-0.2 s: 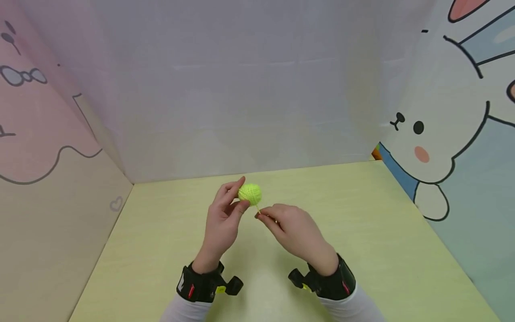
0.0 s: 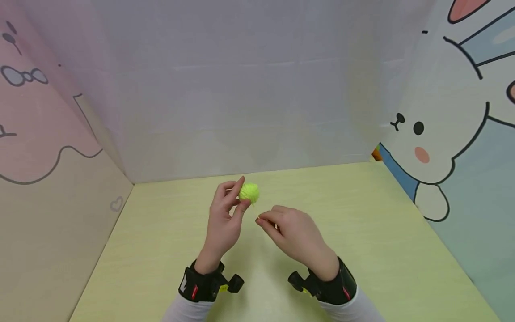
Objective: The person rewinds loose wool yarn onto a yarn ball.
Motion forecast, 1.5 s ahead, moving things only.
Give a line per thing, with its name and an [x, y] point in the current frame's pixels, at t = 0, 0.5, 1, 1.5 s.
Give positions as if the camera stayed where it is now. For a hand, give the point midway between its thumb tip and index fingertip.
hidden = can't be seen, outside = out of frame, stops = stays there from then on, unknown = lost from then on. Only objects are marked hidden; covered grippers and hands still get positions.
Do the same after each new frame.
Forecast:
neon yellow yarn ball: [249, 193] [265, 209] [266, 209] [273, 194]
left hand: [248, 192] [267, 207] [265, 208] [256, 193]
right hand: [258, 223] [269, 214] [264, 203] [266, 194]

